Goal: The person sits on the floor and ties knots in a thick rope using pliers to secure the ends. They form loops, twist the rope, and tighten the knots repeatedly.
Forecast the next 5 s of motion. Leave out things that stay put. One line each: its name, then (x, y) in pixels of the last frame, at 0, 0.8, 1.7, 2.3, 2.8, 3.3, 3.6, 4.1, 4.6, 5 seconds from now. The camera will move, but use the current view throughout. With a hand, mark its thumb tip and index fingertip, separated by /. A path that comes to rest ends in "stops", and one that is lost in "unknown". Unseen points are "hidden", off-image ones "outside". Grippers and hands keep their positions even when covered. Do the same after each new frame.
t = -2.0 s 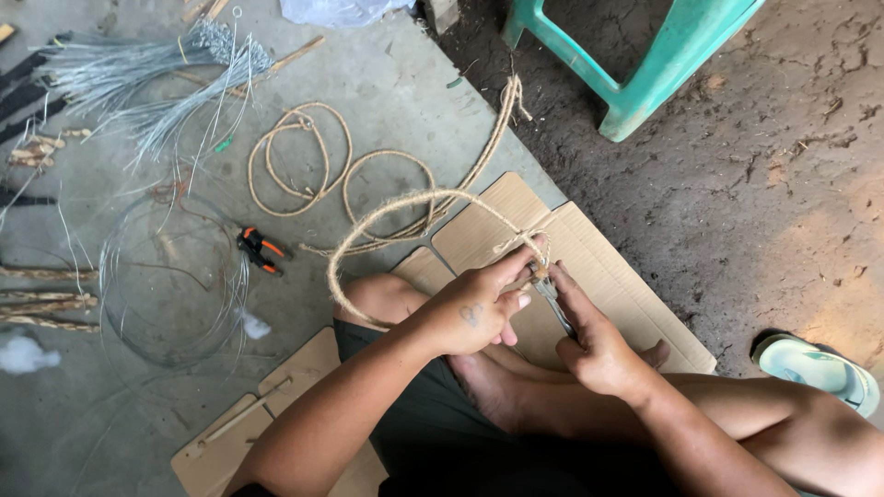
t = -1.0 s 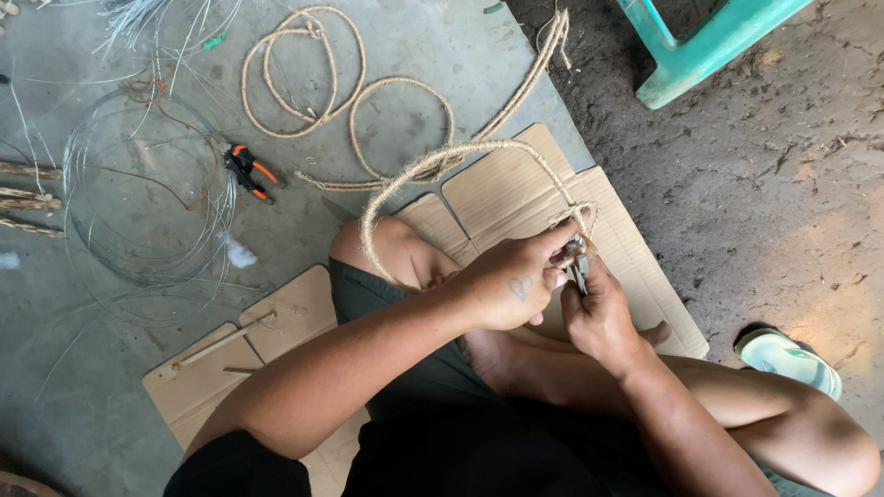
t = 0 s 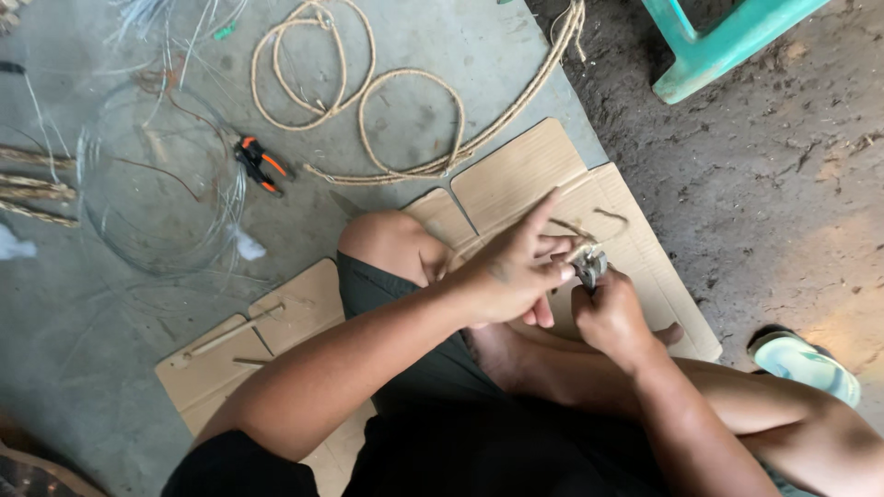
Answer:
jute-wrapped wire hoop: (577, 244) (529, 201) (462, 248) (443, 201) (445, 203) (453, 206) (457, 210) (457, 210) (463, 220) (482, 235)
grey metal slip-joint pliers: (591, 273) (553, 370) (590, 252) (590, 251) (541, 258) (550, 262) (550, 260) (551, 256) (552, 257) (568, 259)
left hand: (563, 267)/(549, 191) (544, 225)/(519, 144) (554, 260)/(557, 198) (512, 224)/(530, 168) (515, 240)/(545, 178) (527, 250)/(545, 179) (530, 250)/(548, 179) (524, 252)/(547, 185) (536, 252)/(544, 188) (548, 269)/(561, 208)
right hand: (583, 289)/(575, 278) (570, 347)/(559, 329) (560, 255)/(554, 247) (573, 311)/(571, 243) (546, 316)/(534, 249) (544, 311)/(529, 253) (542, 303)/(534, 241) (541, 297)/(530, 242) (530, 276)/(521, 257) (534, 274)/(533, 272)

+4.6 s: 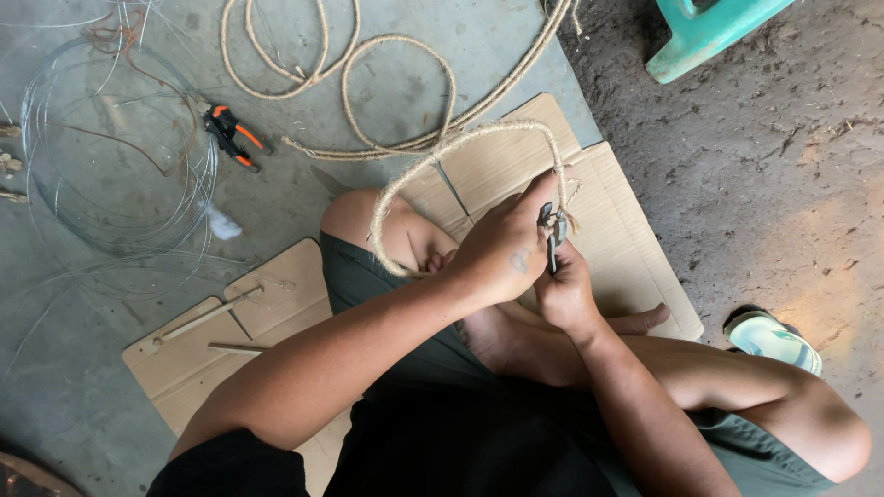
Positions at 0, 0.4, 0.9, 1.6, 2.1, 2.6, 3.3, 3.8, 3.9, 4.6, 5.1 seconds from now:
jute-wrapped wire hoop: (468, 197) (487, 214) (484, 219) (481, 211) (464, 204) (436, 180) (553, 174) (567, 213) (568, 231) (516, 261) (527, 276)
grey metal slip-joint pliers: (551, 239) (566, 241) (564, 248) (562, 256) (560, 262) (528, 255) (583, 236) (622, 252) (635, 271) (626, 241) (626, 241)
left hand: (542, 233)/(554, 167) (553, 250)/(571, 188) (549, 254)/(570, 190) (558, 259)/(576, 196) (543, 264)/(593, 191) (509, 223)/(548, 161) (534, 205)/(576, 168) (533, 215)/(550, 209) (528, 237)/(545, 237) (516, 255)/(516, 256) (526, 270)/(523, 270)
right hand: (528, 257)/(520, 237) (532, 255)/(530, 253) (533, 255)/(529, 261) (521, 266)/(528, 250) (542, 268)/(527, 258) (530, 290)/(502, 259) (563, 259)/(577, 231) (592, 240)/(601, 215) (607, 241)/(608, 215) (539, 274)/(532, 268) (529, 301)/(537, 292)

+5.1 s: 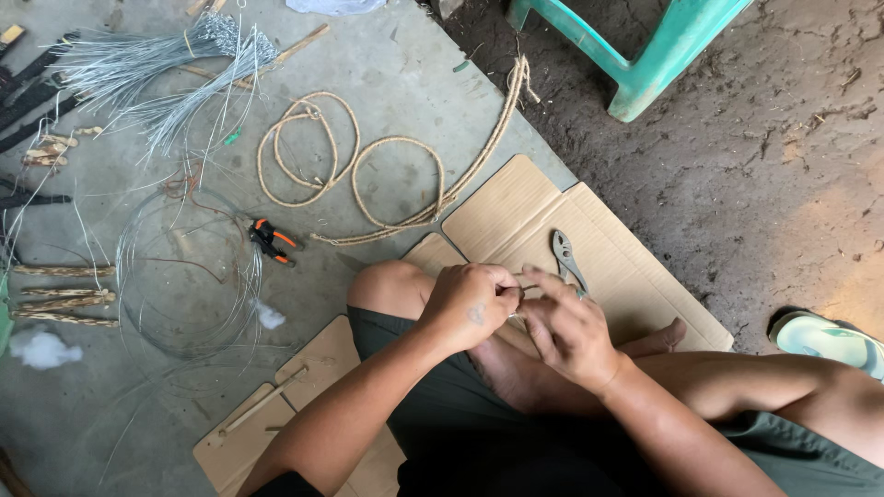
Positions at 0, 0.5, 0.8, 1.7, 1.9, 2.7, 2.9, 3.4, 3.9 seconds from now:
jute-wrapped wire hoop: (518, 297) (514, 299) (517, 294) (534, 254) (533, 268) (519, 279) (524, 287) (526, 293) (515, 299)
left hand: (517, 292)/(517, 293) (505, 304)/(521, 287) (507, 302)/(514, 281) (544, 269)/(540, 261) (526, 269)/(519, 263) (509, 262)/(497, 264) (520, 274)/(514, 274) (528, 288)/(519, 253) (518, 276)/(508, 240)
right hand: (526, 318)/(526, 308) (524, 303)/(520, 295) (518, 297)/(518, 289) (539, 271)/(531, 266) (540, 279)/(538, 270) (552, 272)/(548, 280) (572, 246)/(557, 259) (539, 284)/(524, 275) (522, 292)/(514, 282)

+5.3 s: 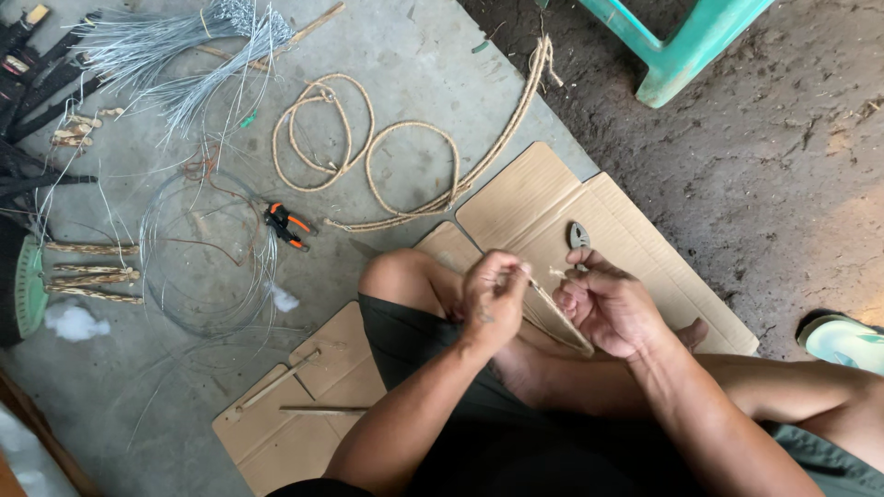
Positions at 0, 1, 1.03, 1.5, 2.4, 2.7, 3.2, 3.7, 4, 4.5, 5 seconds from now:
jute-wrapped wire hoop: (550, 306) (555, 311) (556, 312) (560, 303) (567, 308) (565, 293) (554, 282) (555, 266) (583, 269) (570, 290) (583, 274)
left hand: (527, 259)/(522, 262) (548, 299)/(541, 299) (547, 300)/(541, 299) (565, 312)/(558, 302) (552, 299)/(546, 295) (570, 291)/(567, 286) (597, 285)/(592, 274) (595, 287)/(597, 288) (590, 317)/(576, 284) (576, 297)/(563, 293) (536, 284)/(527, 281)
right hand: (573, 282)/(569, 264) (574, 291)/(563, 280) (570, 295)/(561, 283) (575, 292)/(570, 294) (566, 306)/(558, 296) (584, 290)/(582, 283) (619, 280)/(613, 270) (610, 302)/(607, 299) (602, 289)/(594, 291) (586, 292)/(582, 299) (592, 295)/(599, 291)

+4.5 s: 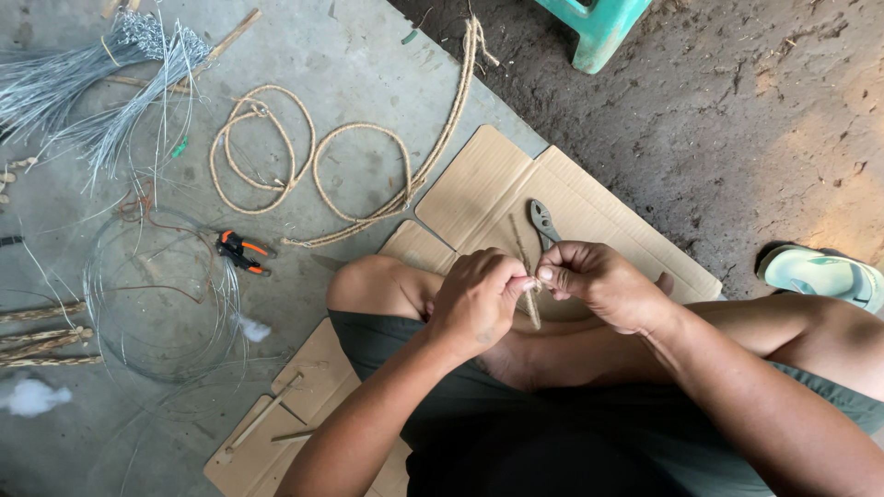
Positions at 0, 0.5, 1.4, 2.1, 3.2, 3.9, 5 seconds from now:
jute-wrapped wire hoop: (526, 273) (535, 256) (527, 239) (520, 244) (509, 200) (527, 170) (580, 155)
left hand: (532, 280)/(519, 279) (491, 275)/(481, 274) (519, 237)/(520, 242) (517, 235)/(517, 245) (572, 312)/(579, 296) (425, 181)/(457, 194) (502, 227)/(525, 222)
right hand: (543, 272)/(540, 280) (549, 274)/(554, 270) (546, 242)/(541, 241) (536, 261)/(534, 270) (587, 218)/(563, 204) (626, 186)/(588, 195) (654, 182)/(623, 211)

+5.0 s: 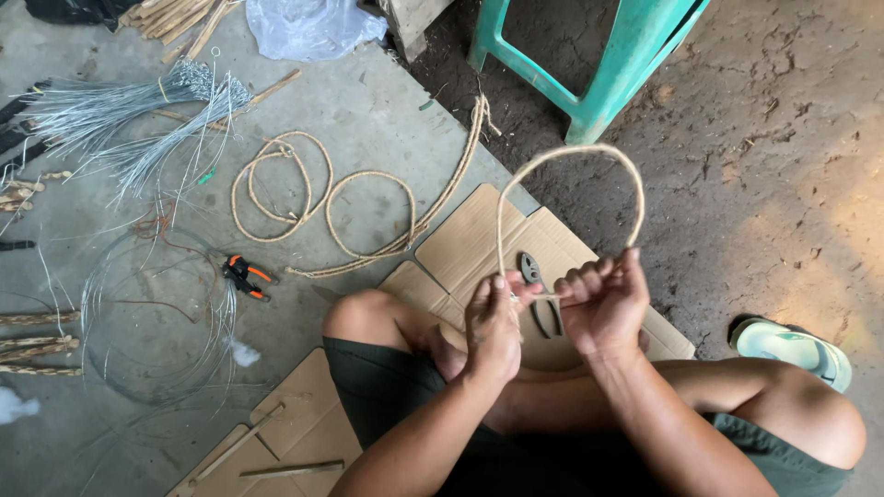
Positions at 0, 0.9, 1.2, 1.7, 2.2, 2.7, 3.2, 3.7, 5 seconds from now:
jute-wrapped wire hoop: (570, 222) (523, 310) (527, 323) (526, 296) (522, 250) (526, 260) (523, 284) (509, 298) (501, 308)
left hand: (501, 278)/(521, 276) (510, 294)/(509, 279) (505, 286)/(507, 289) (494, 245)/(505, 256) (438, 249)/(453, 279) (441, 247)/(460, 280) (450, 252)/(450, 289) (440, 255)/(437, 291) (448, 250)/(438, 281)
right hand: (634, 250)/(607, 273) (564, 298)/(561, 305) (563, 294)/(557, 301) (579, 261)/(570, 276) (601, 250)/(581, 262) (606, 252)/(588, 263) (600, 261)/(589, 287) (584, 266)/(587, 300) (572, 267)/(580, 308)

